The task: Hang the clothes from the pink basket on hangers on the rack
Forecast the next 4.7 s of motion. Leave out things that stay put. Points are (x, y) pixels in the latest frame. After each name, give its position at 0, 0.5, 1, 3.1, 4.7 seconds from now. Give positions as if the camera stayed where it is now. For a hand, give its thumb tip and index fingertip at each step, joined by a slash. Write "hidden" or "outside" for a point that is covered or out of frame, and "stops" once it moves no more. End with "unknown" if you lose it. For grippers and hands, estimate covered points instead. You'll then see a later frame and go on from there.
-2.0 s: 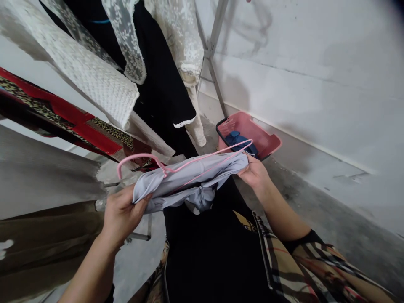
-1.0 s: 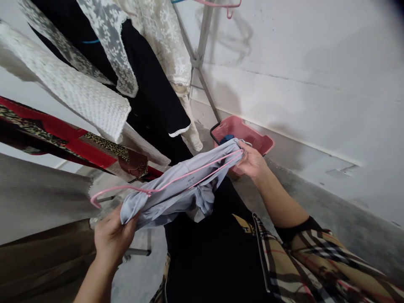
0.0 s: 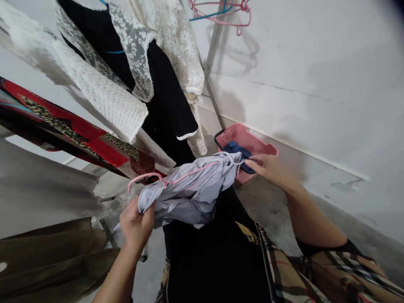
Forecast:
light grey hooded top: (193, 189) (212, 183) (221, 180) (272, 140) (200, 81)
pink hanger: (168, 183) (175, 170) (180, 159) (231, 19) hidden
left hand: (152, 198)/(154, 202) (159, 176)/(160, 172) (144, 169)/(145, 160) (176, 194)/(177, 183) (176, 184)/(176, 184)
right hand: (244, 163)/(243, 161) (262, 170)/(257, 171) (274, 171)/(271, 164) (340, 54)/(338, 71) unknown

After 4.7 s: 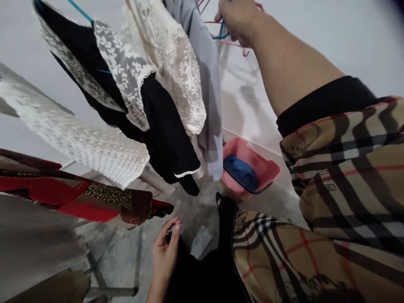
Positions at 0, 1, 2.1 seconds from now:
blue hanger with brown tip: hidden (274, 132) (222, 184)
left hand: (179, 225)/(178, 219) (198, 225)/(191, 207) (212, 212)/(210, 200)

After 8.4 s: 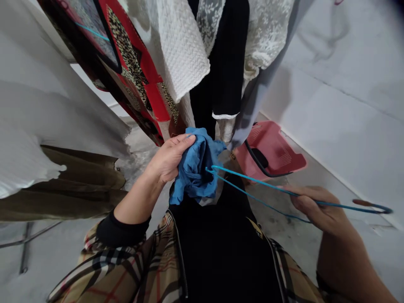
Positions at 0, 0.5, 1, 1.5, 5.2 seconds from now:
blue hanger with brown tip: (290, 195) (249, 162) (242, 142) (235, 123) outside
blue shirt: (198, 167) (211, 176) (209, 172) (200, 167) outside
left hand: (198, 135)/(199, 142) (227, 157)/(231, 151) (209, 140)/(218, 132) (191, 138)/(202, 122) unknown
right hand: (296, 196)/(279, 190) (237, 167)/(231, 167) (252, 155)/(256, 157) (240, 168)/(245, 164) outside

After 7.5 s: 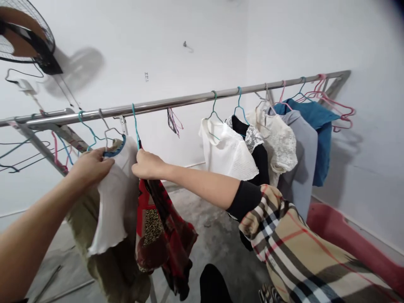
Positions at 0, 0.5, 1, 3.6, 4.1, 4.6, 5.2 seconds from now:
light grey hooded top: (304, 160) (304, 160) (304, 160) (281, 174) (270, 178) (294, 191) (294, 191)
pink hanger: (281, 103) (281, 103) (281, 103) (271, 100) (266, 104) (270, 106) hidden
white knit top on hanger: (227, 156) (231, 157) (182, 169) hidden hidden (186, 178) (180, 175)
cream lace blouse on hanger: (276, 143) (276, 143) (276, 143) (276, 143) (276, 143) (260, 158) (238, 148)
white blue-collared top on hanger: (117, 198) (138, 191) (147, 163) stops
left hand: (116, 158)/(115, 153) (151, 142)/(135, 124) (183, 134)/(167, 124) unknown

